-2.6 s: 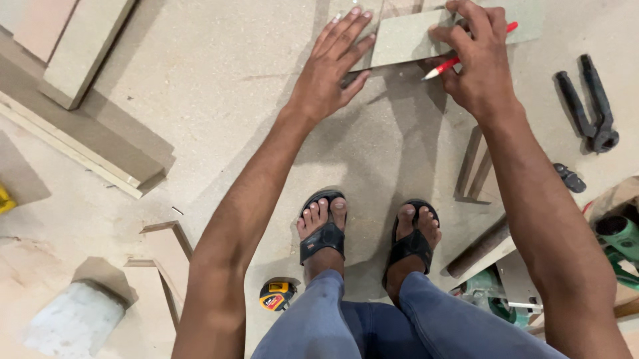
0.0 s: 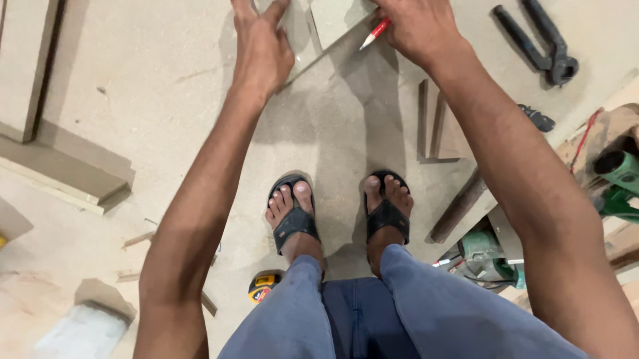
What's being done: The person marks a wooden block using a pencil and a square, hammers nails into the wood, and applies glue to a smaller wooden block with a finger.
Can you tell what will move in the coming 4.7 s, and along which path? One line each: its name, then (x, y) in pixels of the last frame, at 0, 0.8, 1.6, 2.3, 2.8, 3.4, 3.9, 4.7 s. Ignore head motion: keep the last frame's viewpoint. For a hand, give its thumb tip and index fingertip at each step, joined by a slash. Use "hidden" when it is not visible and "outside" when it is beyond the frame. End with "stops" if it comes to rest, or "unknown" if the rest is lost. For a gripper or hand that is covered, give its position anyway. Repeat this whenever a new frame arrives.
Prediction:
pale green wooden strip: (344, 15) outside (379, 6) (372, 13) (364, 20) (362, 21) stops
red pencil: (384, 26) outside (429, 57) (405, 72) (406, 64) (403, 63) stops
left hand: (278, 33)/(283, 1) (353, 8)/outside (354, 11)/outside (341, 20)/outside (339, 25)/outside (337, 24)/outside (339, 24)/(368, 0) (340, 25)/(364, 6)
right hand: (394, 15)/(378, 4) (422, 8)/outside (414, 42)/(403, 27) (386, 39)/(394, 36) (380, 32)/(393, 31) stops

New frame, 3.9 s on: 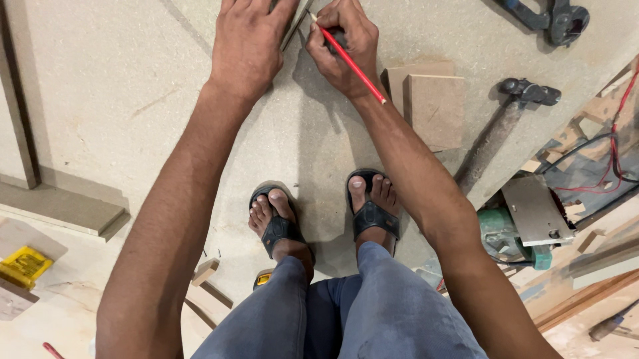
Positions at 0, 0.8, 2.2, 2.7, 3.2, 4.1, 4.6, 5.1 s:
pale green wooden strip: (294, 20) (293, 22) hidden hidden (301, 16) outside outside (584, 42)
red pencil: (348, 59) (346, 61) (343, 63) (343, 65) (407, 133) (492, 212) (428, 265) (581, 207)
wooden-handled hammer: (495, 140) (495, 140) (495, 140) (495, 140) (495, 140) (499, 170) (407, 227) (407, 246)
right hand: (313, 23)/(324, 27) (314, 24)/(324, 26) (313, 27)/(322, 27) (313, 26)/(322, 28) (391, 86)/(395, 82) (487, 198)/(513, 191) (414, 252)/(426, 229) (584, 176)/(591, 148)

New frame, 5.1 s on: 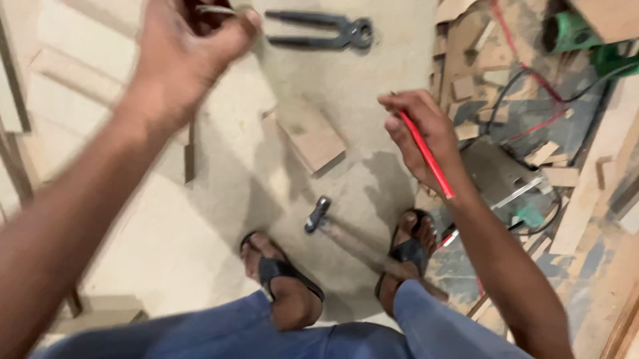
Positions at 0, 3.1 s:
pale green wooden strip: (235, 65) outside
red pencil: (423, 150) (355, 108)
left hand: (255, 26)/(225, 10) outside
right hand: (386, 127)/(383, 105) outside

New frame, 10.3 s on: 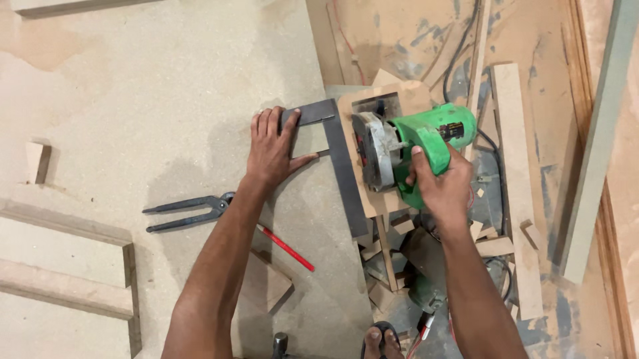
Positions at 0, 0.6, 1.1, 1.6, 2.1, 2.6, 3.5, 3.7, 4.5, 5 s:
pale green wooden strip: (315, 138) (313, 137) (312, 138) (318, 138) (318, 138) (295, 136) (278, 134) stops
metal try square: (339, 155) (339, 154) (340, 153) (341, 154) (338, 154) (307, 156) stops
green circular saw: (407, 145) (403, 131) (402, 121) (405, 115) (423, 162) (460, 156) (479, 148) stops
small pale green wooden block: hidden hidden hidden hidden hidden (342, 127) (334, 119) (339, 118) outside outside
left hand: (316, 158)/(295, 111) (317, 159)/(296, 111) (317, 160)/(297, 111) (316, 158)/(297, 111) (315, 157)/(296, 110) (284, 163)/(265, 109) (217, 239)/(228, 207) (140, 312)/(154, 274) (224, 348)/(202, 313) outside/(115, 336)
right hand: (416, 147)/(413, 152) (412, 129)/(408, 132) (410, 117)/(406, 123) (410, 106)/(406, 108) (444, 150)/(436, 156) (502, 166)/(486, 161) (332, 127)/(345, 112) (341, 126)/(347, 113) (219, 315)/(208, 286) (117, 352)/(71, 348)

